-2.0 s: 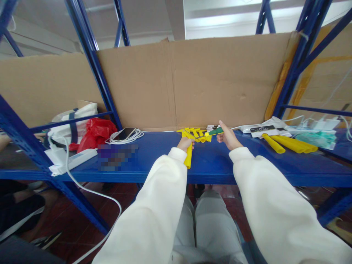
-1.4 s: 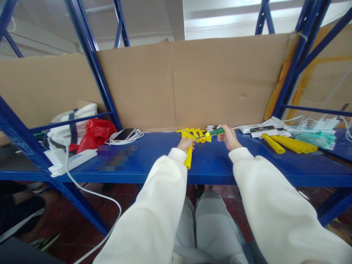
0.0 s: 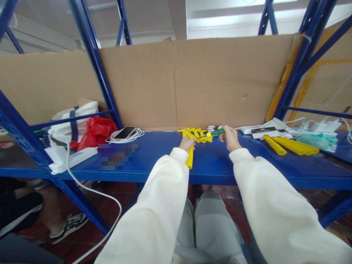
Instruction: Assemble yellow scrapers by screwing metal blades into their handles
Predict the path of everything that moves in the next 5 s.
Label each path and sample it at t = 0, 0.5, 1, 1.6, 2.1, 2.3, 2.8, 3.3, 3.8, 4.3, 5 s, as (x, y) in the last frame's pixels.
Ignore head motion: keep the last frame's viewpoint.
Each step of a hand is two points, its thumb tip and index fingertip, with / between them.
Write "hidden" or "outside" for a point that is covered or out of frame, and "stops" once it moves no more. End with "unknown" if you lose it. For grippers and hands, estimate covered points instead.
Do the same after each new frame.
green and yellow screwdriver: (212, 134) (212, 134) (210, 133) (209, 132) (209, 131) (210, 131) (212, 133) (205, 141) stops
left hand: (196, 142)/(197, 139) (195, 142)/(196, 140) (195, 141)/(194, 139) (194, 141)/(195, 139) (193, 141)/(195, 140) (192, 141)/(194, 140) (192, 141)/(194, 139) (192, 141)/(195, 139) (193, 139)/(192, 132) (198, 143)/(200, 131) unknown
right hand: (219, 124)/(222, 129) (217, 125)/(221, 130) (215, 125)/(219, 128) (215, 121)/(222, 127) (213, 123)/(218, 127) (214, 121)/(220, 126) (218, 121)/(224, 127) (209, 139)/(212, 141) (228, 140)/(225, 136) (225, 141)/(220, 136) (222, 138)/(220, 138)

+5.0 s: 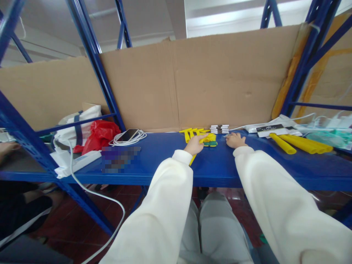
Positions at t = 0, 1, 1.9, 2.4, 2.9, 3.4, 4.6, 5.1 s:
yellow scraper handle: hidden (202, 142) (203, 141) (203, 140) (203, 139) (196, 145) (198, 148) (199, 147)
metal scraper blade: hidden (221, 141) (209, 138) (208, 135) (205, 136) hidden hidden hidden
right hand: (226, 138)/(223, 137) (219, 140)/(219, 140) (208, 139)/(210, 139) (210, 135)/(210, 134) (210, 135)/(209, 135) (235, 140)/(234, 140) (228, 142)/(223, 143) (207, 134)/(214, 133)

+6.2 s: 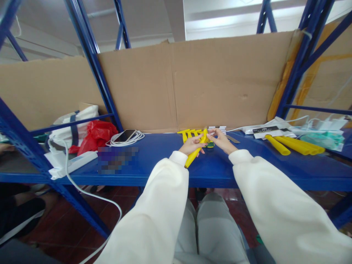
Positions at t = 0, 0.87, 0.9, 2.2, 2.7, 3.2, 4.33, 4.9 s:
green and yellow screwdriver: (208, 145) (208, 145) (208, 145) (211, 136) (209, 132) (209, 132) (211, 132) (210, 130)
yellow scraper handle: (197, 149) (197, 148) (197, 148) (190, 147) (190, 148) stops
left hand: (207, 145)/(203, 132) (207, 139)/(202, 130) (206, 139)/(201, 129) (196, 139)/(190, 133) (196, 141)/(189, 133) stops
right hand: (204, 134)/(208, 133) (204, 131)/(207, 134) (205, 131)/(208, 134) (213, 125)/(219, 132) (215, 124)/(218, 131) (215, 126)/(218, 130) (218, 124)/(221, 129) (219, 121)/(221, 128)

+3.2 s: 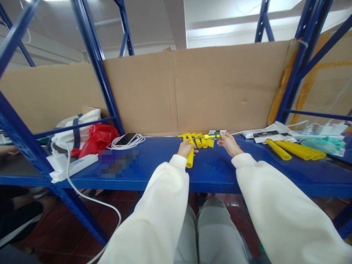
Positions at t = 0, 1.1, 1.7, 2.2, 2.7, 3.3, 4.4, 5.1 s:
right hand: (215, 130)/(218, 134) (218, 128)/(221, 133) (220, 125)/(221, 132) stops

